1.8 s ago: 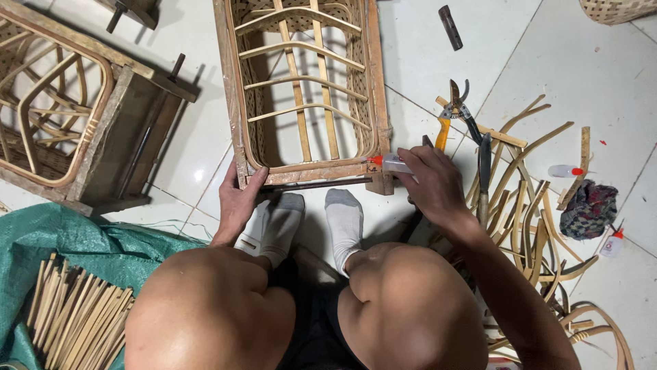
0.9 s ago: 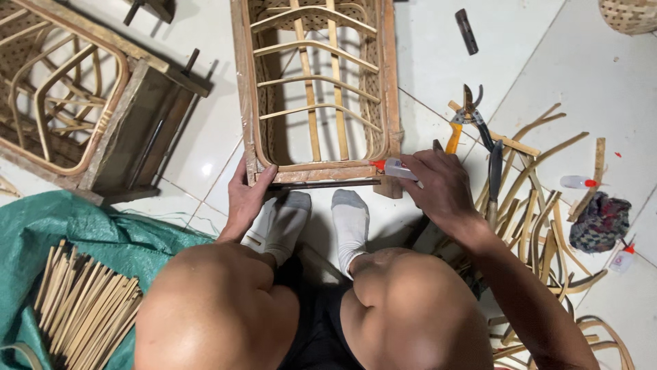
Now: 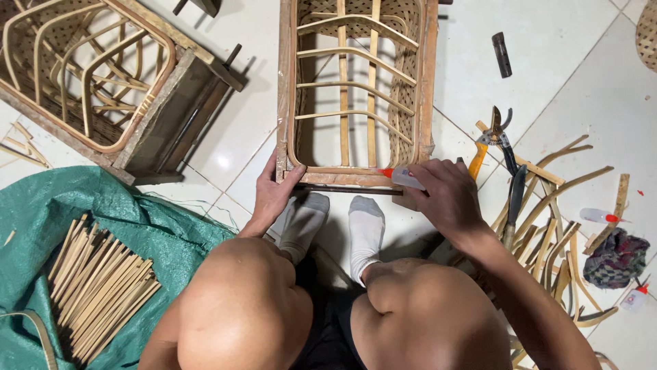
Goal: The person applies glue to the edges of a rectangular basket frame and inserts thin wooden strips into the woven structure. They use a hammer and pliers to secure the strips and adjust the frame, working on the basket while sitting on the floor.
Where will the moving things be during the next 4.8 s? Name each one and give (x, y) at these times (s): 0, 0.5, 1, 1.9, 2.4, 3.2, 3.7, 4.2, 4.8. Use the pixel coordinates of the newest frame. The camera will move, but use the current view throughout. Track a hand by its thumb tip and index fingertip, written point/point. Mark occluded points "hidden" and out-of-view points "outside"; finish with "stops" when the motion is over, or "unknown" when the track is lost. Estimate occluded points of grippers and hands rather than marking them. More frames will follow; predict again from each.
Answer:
rectangular woven basket in wooden mold: (357, 90) (356, 83) (355, 82) (349, 77) (350, 75) (347, 71) (345, 73) (348, 69) (350, 67)
small glue bottle with red nozzle: (403, 177) (384, 172) (363, 168) (333, 165) (315, 117) (291, 106) (299, 61) (294, 62) (291, 27)
left hand: (302, 168)/(284, 144) (300, 168)/(279, 146) (295, 163)/(277, 143) (278, 156)/(273, 143) stops
right hand: (409, 187)/(411, 169) (388, 186)/(392, 164) (369, 178)/(369, 161) (338, 173)/(339, 159) (325, 112)/(314, 100) (313, 94)/(283, 85) (322, 46)/(295, 42) (318, 45)/(288, 40) (310, 6)/outside

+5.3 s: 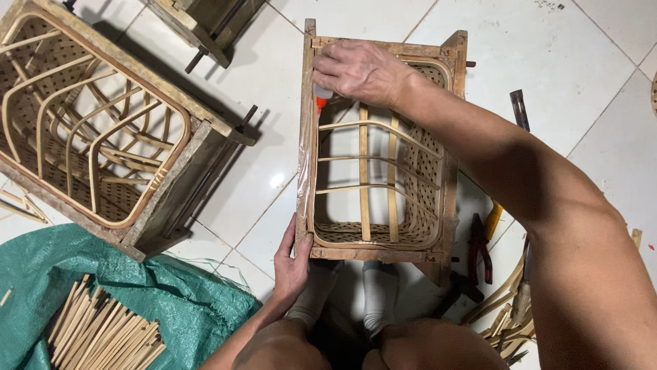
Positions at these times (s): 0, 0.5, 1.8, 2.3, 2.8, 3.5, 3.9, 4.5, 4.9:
rectangular woven basket in wooden mold: (380, 152) (378, 152) (376, 152) (376, 151) (375, 150) (372, 149) (371, 147) (369, 142) (368, 142)
small glue bottle with red nozzle: (322, 94) (324, 68) (380, 56) (373, 52) (409, 57) (435, 57) (493, 76) (468, 128) (468, 132)
left hand: (309, 237)/(297, 214) (307, 235)/(295, 214) (304, 234)/(294, 211) (305, 233)/(294, 211) (303, 232)/(294, 210) (301, 229)/(294, 209) (299, 228)/(293, 209) (301, 221)/(294, 205) (301, 221)/(294, 205)
right hand: (344, 73)/(317, 67) (340, 47)/(321, 39) (402, 67)/(393, 46) (394, 61)/(388, 42) (426, 72)/(422, 49) (451, 70)/(450, 49) (484, 91)/(498, 72) (473, 126)/(461, 140) (471, 128)/(460, 140)

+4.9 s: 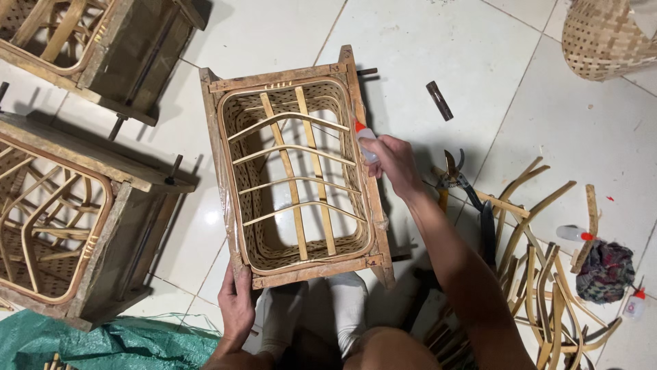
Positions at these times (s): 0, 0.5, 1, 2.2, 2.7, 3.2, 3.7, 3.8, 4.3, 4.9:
rectangular woven basket in wooden mold: (295, 173) (296, 173) (295, 172) (296, 175) (296, 181) (297, 184) (302, 187) (302, 186) (305, 188) (303, 191)
small glue bottle with red nozzle: (366, 142) (366, 128) (372, 170) (385, 244) (385, 251) (390, 271) (398, 280) (399, 278) (390, 272) (374, 277)
left hand: (244, 268)/(239, 253) (245, 270)/(238, 254) (246, 269)/(240, 252) (248, 273)/(242, 254) (248, 276)/(242, 256) (248, 278)/(241, 258) (268, 286)/(248, 255) stops
right hand: (366, 138)/(365, 151) (366, 132)/(364, 144) (371, 171)/(374, 182) (385, 248)/(386, 254) (384, 253)/(385, 260) (388, 271)/(389, 280) (400, 294)/(408, 269) (402, 288)/(403, 264) (404, 284)/(400, 263) (386, 286)/(380, 268)

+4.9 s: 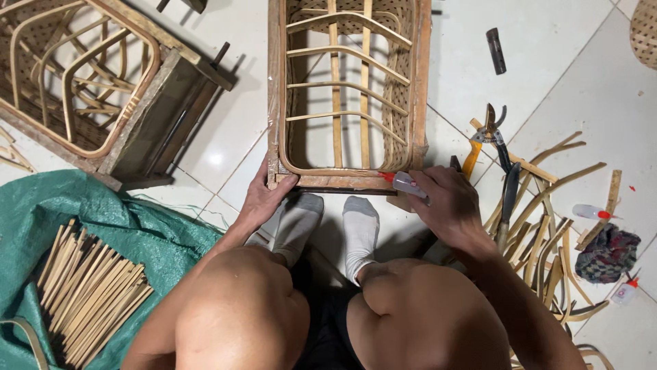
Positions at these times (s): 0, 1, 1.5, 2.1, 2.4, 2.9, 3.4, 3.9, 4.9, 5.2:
small glue bottle with red nozzle: (403, 183) (365, 175) (351, 176) (341, 172) (336, 172) (403, 14) outside outside outside outside
left hand: (295, 178)/(275, 147) (289, 179)/(272, 150) (288, 181)/(270, 151) (289, 180)/(270, 151) (291, 179)/(271, 150) (268, 81)/(262, 74) (273, 39)/(262, 32) (270, 35)/(259, 28) (272, 29)/(263, 23) (270, 29)/(261, 25)
right hand: (414, 193)/(413, 174) (374, 185)/(372, 167) (363, 183)/(357, 165) (351, 187)/(345, 164) (347, 184)/(340, 162) (403, 25)/outside (387, 2)/outside outside (429, 2)/outside (435, 4)/outside

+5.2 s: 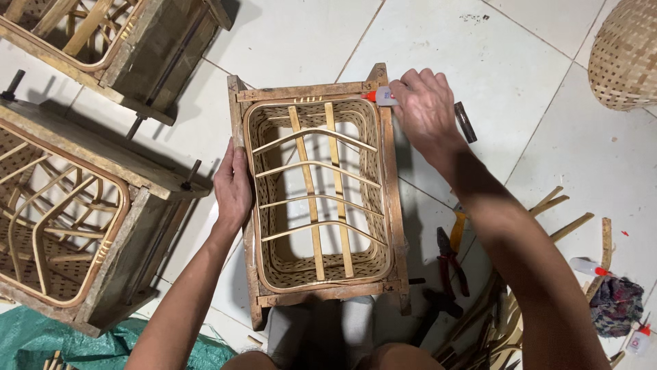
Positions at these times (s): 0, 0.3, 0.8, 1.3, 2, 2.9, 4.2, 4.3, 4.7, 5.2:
rectangular woven basket in wooden mold: (318, 193) (317, 191) (314, 183) (316, 184) (316, 180) (314, 175) (315, 195) (316, 197) (293, 78) (322, 168)
small glue bottle with red nozzle: (383, 97) (415, 109) (396, 162) (405, 205) (402, 237) (408, 274) (426, 162) stops
left hand: (239, 151)/(231, 139) (240, 150)/(232, 139) (235, 148)/(235, 131) (238, 148)/(234, 136) (238, 150)/(233, 138) (236, 150)/(241, 138) (220, 91)/(249, 102) (211, 79)/(243, 92) (17, 158)/(94, 60) (282, 296)/(265, 269)
right hand: (397, 107)/(394, 88) (415, 118)/(422, 106) (399, 166)/(395, 175) (406, 205)/(402, 212) (403, 240)/(400, 249) (409, 280)/(406, 283) (395, 81)/(371, 92) (402, 77)/(373, 90) (513, 75)/(464, 32) (381, 289)/(385, 274)

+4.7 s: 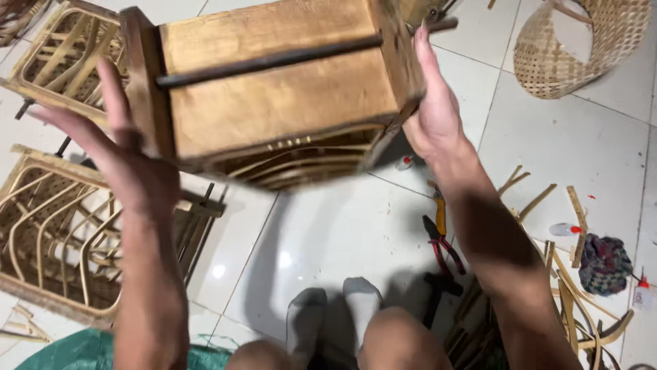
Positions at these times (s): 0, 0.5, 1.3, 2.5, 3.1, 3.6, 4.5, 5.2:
rectangular woven basket in wooden mold: (277, 92) (312, 172) (305, 179) (305, 179) (305, 179) (305, 179) (305, 179) (309, 182)
long thin bamboo strip: hidden hidden hidden hidden hidden outside (206, 299) (215, 318)
left hand: (81, 127)/(127, 78) (286, 290)/(268, 269) outside outside outside (169, 352)/(170, 333) (194, 319)/(194, 315) (357, 283)/(343, 248)
right hand: (427, 49)/(394, 31) (379, 277)/(382, 264) (376, 273)/(371, 267) (380, 277)/(378, 278) (384, 262)/(382, 266) (322, 317)/(313, 295) (356, 258)/(346, 237) (503, 258)/(504, 255)

